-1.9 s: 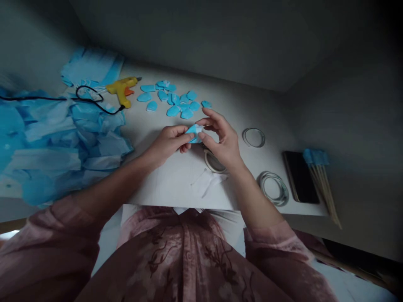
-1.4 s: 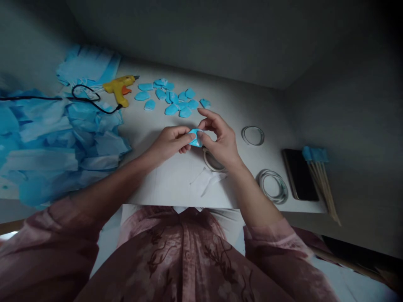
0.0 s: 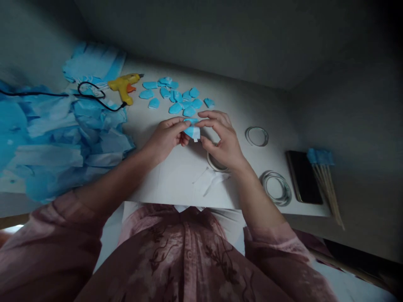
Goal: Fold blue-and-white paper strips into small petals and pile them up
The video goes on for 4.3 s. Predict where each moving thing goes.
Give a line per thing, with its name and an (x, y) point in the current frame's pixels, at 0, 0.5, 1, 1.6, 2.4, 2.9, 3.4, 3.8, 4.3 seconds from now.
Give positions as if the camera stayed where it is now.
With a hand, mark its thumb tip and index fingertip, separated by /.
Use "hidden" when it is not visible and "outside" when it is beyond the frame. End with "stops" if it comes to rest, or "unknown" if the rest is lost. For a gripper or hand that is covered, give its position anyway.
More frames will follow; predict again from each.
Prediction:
small folded blue-and-white paper petal: (193, 130) (196, 127) (198, 128) (195, 132) (199, 125) (203, 129) (190, 119) (192, 120) (196, 126)
left hand: (194, 122)/(187, 127) (198, 126)/(194, 131) (200, 129)/(195, 134) (198, 134)/(192, 136) (197, 131)/(191, 136) (200, 134)/(196, 134) (189, 122)/(183, 127) (193, 124)/(187, 128) (196, 128)/(196, 131)
right hand: (199, 137)/(195, 129) (198, 131)/(201, 132) (198, 130)/(199, 115) (197, 132)/(202, 132) (199, 129)/(206, 136) (200, 127)/(205, 132) (205, 137)/(202, 134) (203, 135)/(198, 136) (215, 118)/(209, 120)

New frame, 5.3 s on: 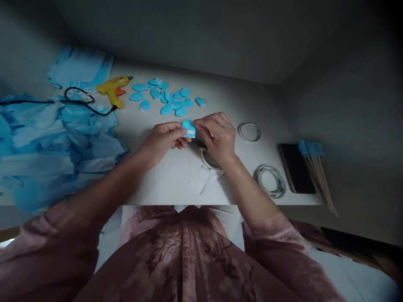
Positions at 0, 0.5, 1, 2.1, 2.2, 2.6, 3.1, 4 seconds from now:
small folded blue-and-white paper petal: (189, 129) (186, 130) (187, 128) (192, 129) (192, 129) (209, 116) (209, 115) (193, 119)
right hand: (197, 125)/(190, 125) (194, 131)/(185, 129) (194, 127)/(189, 111) (196, 124)/(192, 113) (197, 122)/(194, 111) (215, 109)/(212, 108) (211, 112)/(211, 112) (210, 119)/(204, 114)

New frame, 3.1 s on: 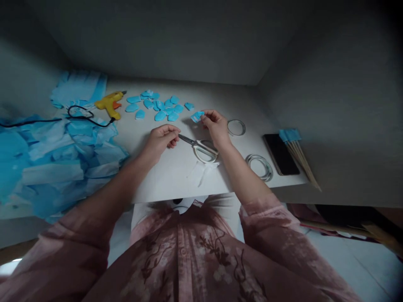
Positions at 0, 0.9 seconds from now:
small folded blue-and-white paper petal: (198, 117) (185, 121)

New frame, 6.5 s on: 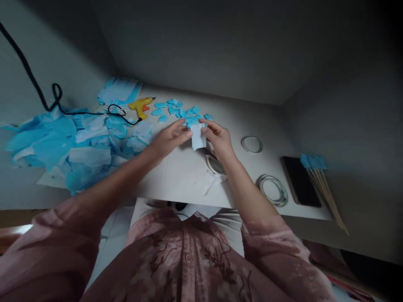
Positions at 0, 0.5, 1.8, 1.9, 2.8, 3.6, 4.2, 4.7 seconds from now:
blue-and-white paper strip: (198, 135) (190, 135) (189, 126) (190, 127) (190, 128) (196, 125) (194, 125) (188, 118)
left hand: (192, 132)/(188, 120) (196, 131)/(189, 133) (191, 132)/(190, 123) (191, 133)/(190, 123) (190, 132)/(184, 114) (197, 133)/(194, 137) (191, 130)/(190, 134) (189, 118)/(186, 125)
right hand: (200, 127)/(198, 122) (205, 122)/(198, 119) (200, 134)/(197, 126) (199, 135)/(197, 131) (199, 129)/(201, 130) (197, 131)/(202, 112) (194, 133)/(199, 115) (212, 118)/(215, 104)

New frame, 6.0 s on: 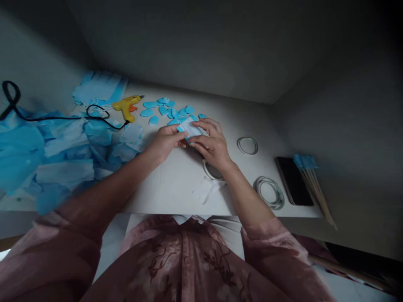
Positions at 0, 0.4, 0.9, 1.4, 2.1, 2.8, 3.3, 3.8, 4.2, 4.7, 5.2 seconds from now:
blue-and-white paper strip: (190, 128) (189, 127) (191, 131) (195, 127) (197, 128) (196, 142) (195, 141) (194, 140) stops
left hand: (191, 133)/(188, 132) (191, 130)/(190, 128) (190, 134)/(191, 128) (195, 136)/(189, 142) (192, 131)/(191, 135) (195, 136)/(191, 143) (196, 135)/(191, 140) (191, 134)/(190, 137) (194, 132)/(190, 138) (196, 134)/(191, 142) (197, 136)/(189, 141)
right hand: (191, 142)/(188, 143) (191, 137)/(192, 137) (192, 136)/(195, 132) (195, 134)/(199, 117) (196, 134)/(196, 122) (199, 135)/(198, 135) (199, 138)/(196, 138) (203, 128)/(196, 122) (194, 134)/(198, 140) stops

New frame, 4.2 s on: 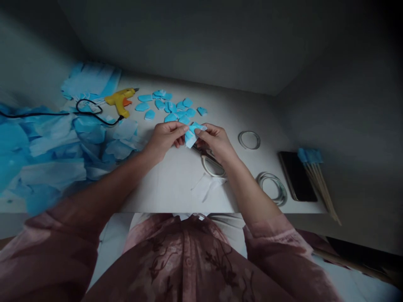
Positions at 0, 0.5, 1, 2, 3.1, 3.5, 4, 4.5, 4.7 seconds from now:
blue-and-white paper strip: (193, 134) (195, 132) (194, 133) (195, 131) (190, 123) (191, 124) (190, 127) (193, 137) (192, 137)
left hand: (192, 127)/(188, 133) (194, 128)/(189, 138) (195, 131)/(187, 137) (192, 131)/(189, 136) (191, 129)/(186, 134) (193, 131)/(187, 136) (193, 133)/(188, 136) (195, 140)/(188, 143) (195, 139)/(188, 143)
right hand: (192, 129)/(196, 136) (195, 125)/(199, 133) (194, 127)/(197, 135) (192, 132)/(202, 137) (192, 131)/(194, 131) (192, 132)/(192, 118) (191, 135)/(188, 125) (190, 133)/(195, 131) (194, 130)/(195, 132)

